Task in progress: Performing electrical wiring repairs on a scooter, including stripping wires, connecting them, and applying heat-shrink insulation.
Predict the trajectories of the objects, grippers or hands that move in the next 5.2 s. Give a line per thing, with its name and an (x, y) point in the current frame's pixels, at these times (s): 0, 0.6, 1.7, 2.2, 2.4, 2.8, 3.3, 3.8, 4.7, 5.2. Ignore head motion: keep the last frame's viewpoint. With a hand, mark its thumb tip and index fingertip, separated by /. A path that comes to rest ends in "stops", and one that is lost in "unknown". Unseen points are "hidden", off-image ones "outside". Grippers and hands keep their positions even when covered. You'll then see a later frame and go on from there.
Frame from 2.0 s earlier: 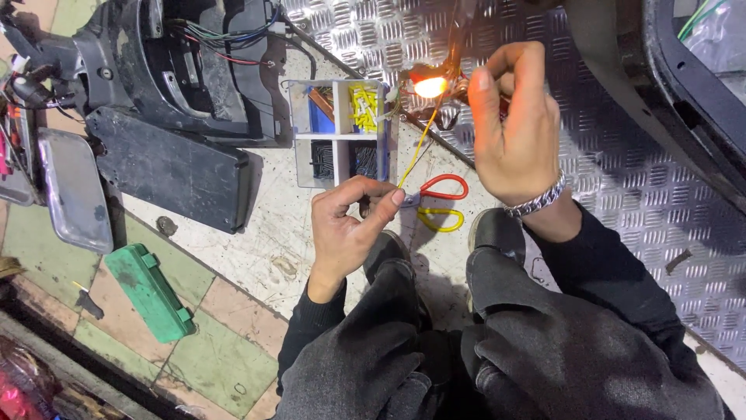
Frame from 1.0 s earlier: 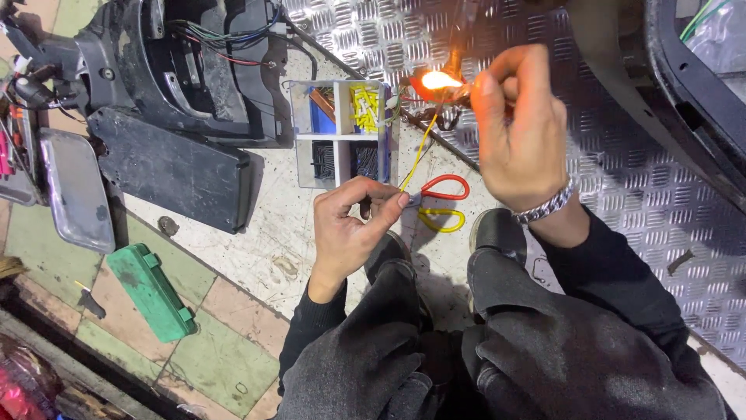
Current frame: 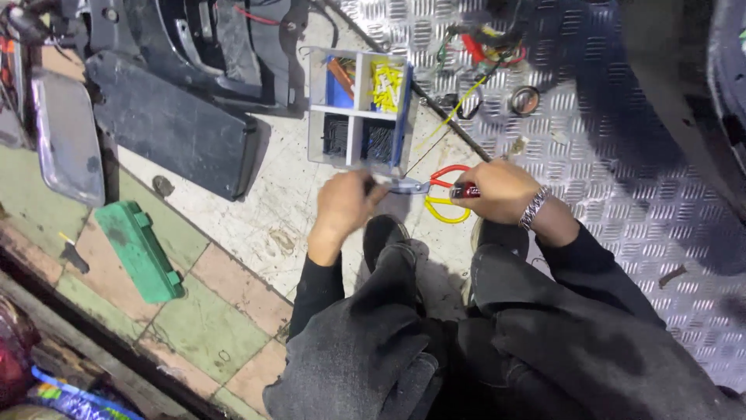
red lighter: (464, 190) (508, 123) (351, 106) (338, 93) (338, 93) (338, 93) hidden hidden hidden hidden
clear four-compartment parts box: (357, 111) (358, 108) (359, 135) (369, 131) (367, 112) outside (406, 3) stops
roll of black tape: (525, 100) (520, 98) (329, 104) hidden hidden hidden hidden hidden hidden hidden
left hand: (382, 190)/(370, 194) (361, 160)/(369, 175) (342, 185)/(340, 198) (343, 184)/(344, 199) (343, 159)/(344, 174) (372, 0)/(371, 27) outside outside outside outside
right hand: (461, 203)/(465, 196) (503, 124)/(521, 104) (375, 119)/(372, 89) (427, 160)/(427, 138) (478, 181)/(475, 173) (603, 165)/(599, 158) (589, 60)/(593, 28) outside outside outside

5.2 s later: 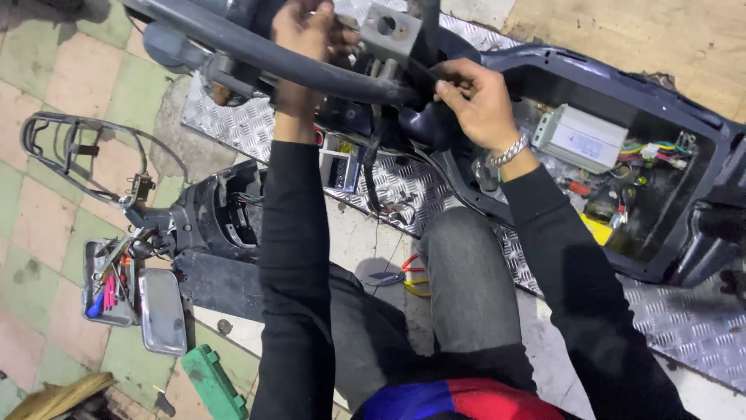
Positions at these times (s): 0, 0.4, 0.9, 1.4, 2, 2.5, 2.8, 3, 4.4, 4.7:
black cable with colored wires and white connector: (347, 23) (359, 34) hidden hidden hidden hidden hidden hidden outside outside
black cable with green wire: (501, 134) (501, 134) (508, 113) (528, 134) (529, 135) (521, 133) (517, 140) (503, 131) stops
left hand: (323, 9)/outside (334, 27)/(342, 29) (349, 24)/(351, 37) (358, 23)/(360, 40) (361, 23)/(360, 34) (359, 23)/(357, 33) (366, 28)/(355, 10) (368, 24)/(368, 15) (314, 26)/outside (320, 29)/outside
right hand: (440, 90)/(435, 74) (461, 74)/(457, 59) (513, 130)/(516, 127) (554, 155)/(539, 140) (541, 174)/(553, 144) (542, 173)/(549, 145) (534, 184)/(544, 158) (538, 157)/(545, 141) (436, 90)/(436, 73) (435, 89)/(437, 74)

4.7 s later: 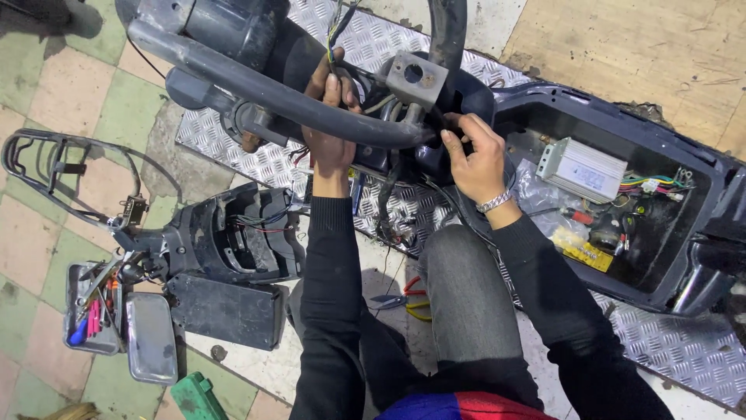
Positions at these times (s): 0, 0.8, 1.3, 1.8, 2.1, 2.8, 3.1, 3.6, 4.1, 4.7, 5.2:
black cable with colored wires and white connector: (333, 49) (377, 70) (430, 80) (346, 30) (326, 168) (340, 189) (360, 185) (357, 177) (365, 180) (368, 183) (377, 184)
short yellow insulating sleeve: hidden (422, 53) (501, 100) hidden hidden hidden hidden hidden (337, 217) hidden hidden
left hand: (337, 79)/(336, 48) (355, 98)/(363, 81) (401, 91)/(407, 75) (340, 66)/(344, 46) (373, 176)/(359, 161) (332, 203)/(319, 183) (345, 209)/(332, 198) (340, 208)/(315, 195) (357, 212)/(344, 201) (353, 219)/(341, 206) (370, 223)/(363, 212)
right hand: (444, 132)/(445, 119) (445, 138)/(448, 126) (497, 115)/(496, 105) (504, 115)/(488, 101) (393, 191)/(389, 171) (350, 187)/(348, 180) (373, 165)/(373, 157) (396, 152)/(403, 135) (355, 195)/(362, 165) (369, 189)/(365, 169) (367, 192)/(370, 177)

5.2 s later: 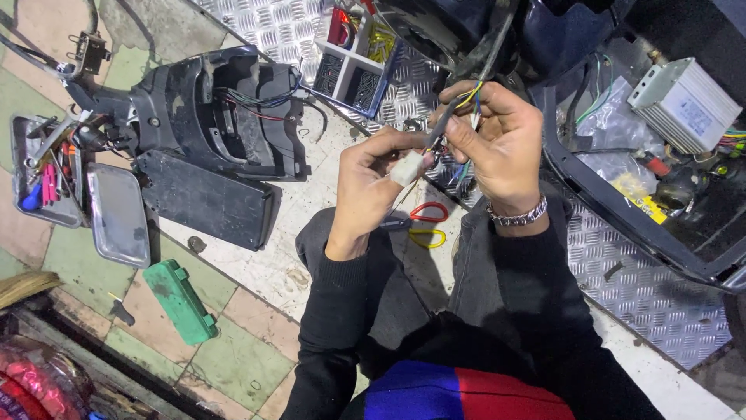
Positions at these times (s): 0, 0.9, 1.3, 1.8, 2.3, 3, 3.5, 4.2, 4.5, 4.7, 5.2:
black cable with colored wires and white connector: (457, 105) (459, 105) (461, 102) (463, 98) (463, 98) (445, 83) (431, 97) (453, 99) (461, 100) stops
short yellow insulating sleeve: hidden (430, 155) (431, 155) (426, 146) (432, 169) (393, 154) (406, 156) (422, 159) (425, 154) (428, 155) (431, 160)
left hand: (433, 159)/(425, 140) (427, 170)/(425, 150) (422, 171)/(426, 150) (436, 175)/(425, 116) (442, 139)/(444, 121) (426, 103)/(426, 105) (415, 145)/(403, 124) (417, 158)/(412, 138) (416, 179)/(417, 145) (413, 185)/(420, 146) (380, 127)/(370, 102)
right hand: (442, 115)/(448, 92) (446, 124)/(451, 95) (448, 123)/(451, 91) (448, 117)/(456, 86) (448, 134)/(445, 73) (436, 116)/(431, 67) (421, 121)/(425, 61) (438, 118)/(445, 80) (447, 114)/(454, 85) (449, 115)/(458, 86) (445, 119)/(452, 83)

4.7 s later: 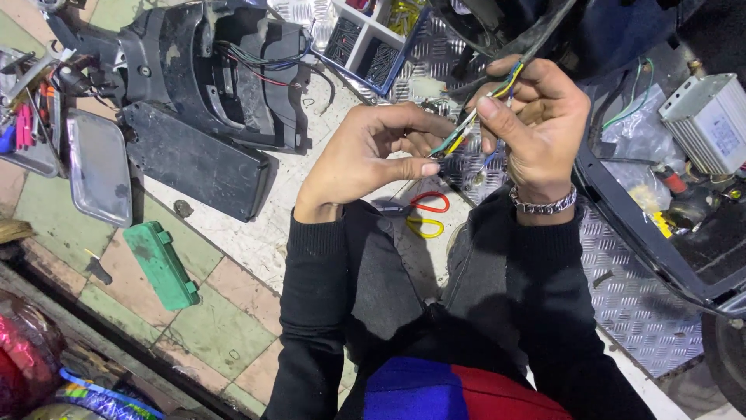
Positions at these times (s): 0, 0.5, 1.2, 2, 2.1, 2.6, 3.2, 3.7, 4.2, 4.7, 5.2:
scissors with red and yellow handles: (410, 212) (410, 212) (410, 212) (410, 212) (410, 212) (411, 205) (527, 191) (492, 132) (483, 125) (483, 115) (470, 113)
black cable with colored wires and white connector: (504, 87) (499, 84) (500, 84) (458, 68) (452, 66) (424, 55) (439, 34) (445, 33) (445, 28) (448, 22) (446, 17)
short yellow insulating sleeve: (456, 144) (457, 150) hidden hidden hidden hidden hidden hidden (406, 86) (409, 93) (412, 99)
left hand: (437, 176)/(450, 133) (405, 107)/(399, 78) (462, 151)/(465, 140) (420, 105)/(411, 104) (413, 113)/(406, 108) (409, 99)/(415, 73) (404, 103)/(411, 85) (408, 108)/(413, 90) (422, 106)/(412, 82) (416, 95)/(415, 82) (413, 93)/(410, 83)
right hand: (484, 102)/(498, 70) (479, 105)/(492, 66) (492, 100)/(493, 71) (512, 148)/(510, 103) (488, 185)/(473, 157) (426, 211)/(415, 193) (517, 218)/(507, 195) (471, 163)/(479, 139) (468, 161)/(470, 133) (467, 146)/(469, 127) (460, 142)/(460, 144)

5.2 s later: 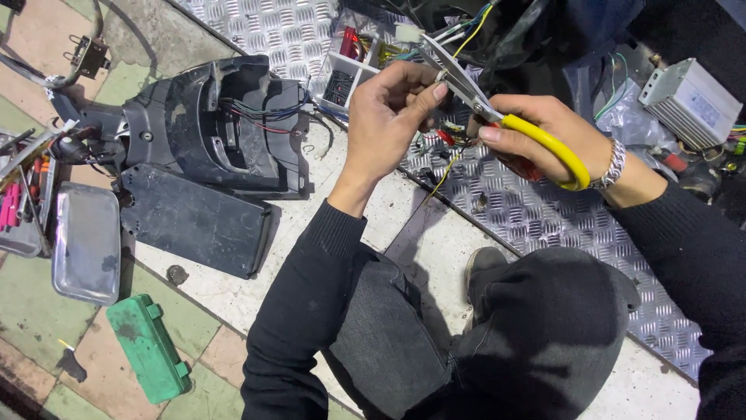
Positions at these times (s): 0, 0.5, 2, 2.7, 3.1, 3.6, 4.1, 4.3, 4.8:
scissors with red and yellow handles: (490, 113) (509, 97) (548, 89) (569, 95) (579, 85) (568, 82) (507, 113) (500, 121) (498, 128)
short yellow insulating sleeve: (444, 97) (448, 102) (466, 118) (475, 115) (483, 105) (462, 87) (456, 73) (452, 77) (455, 80)
left hand: (444, 93)/(439, 87) (449, 107)/(449, 83) (407, 69)/(422, 66) (445, 105)/(458, 94) (478, 134)/(482, 115) (458, 119)/(463, 91) (447, 107)/(450, 77) (442, 105)/(446, 77) (442, 112)/(444, 85)
right hand: (485, 135)/(483, 143) (472, 132)/(480, 112) (477, 148)/(505, 92) (485, 139)/(519, 91) (487, 133)/(526, 80) (497, 128)/(518, 80) (477, 146)/(489, 90) (472, 150)/(494, 97) (467, 157)/(489, 101)

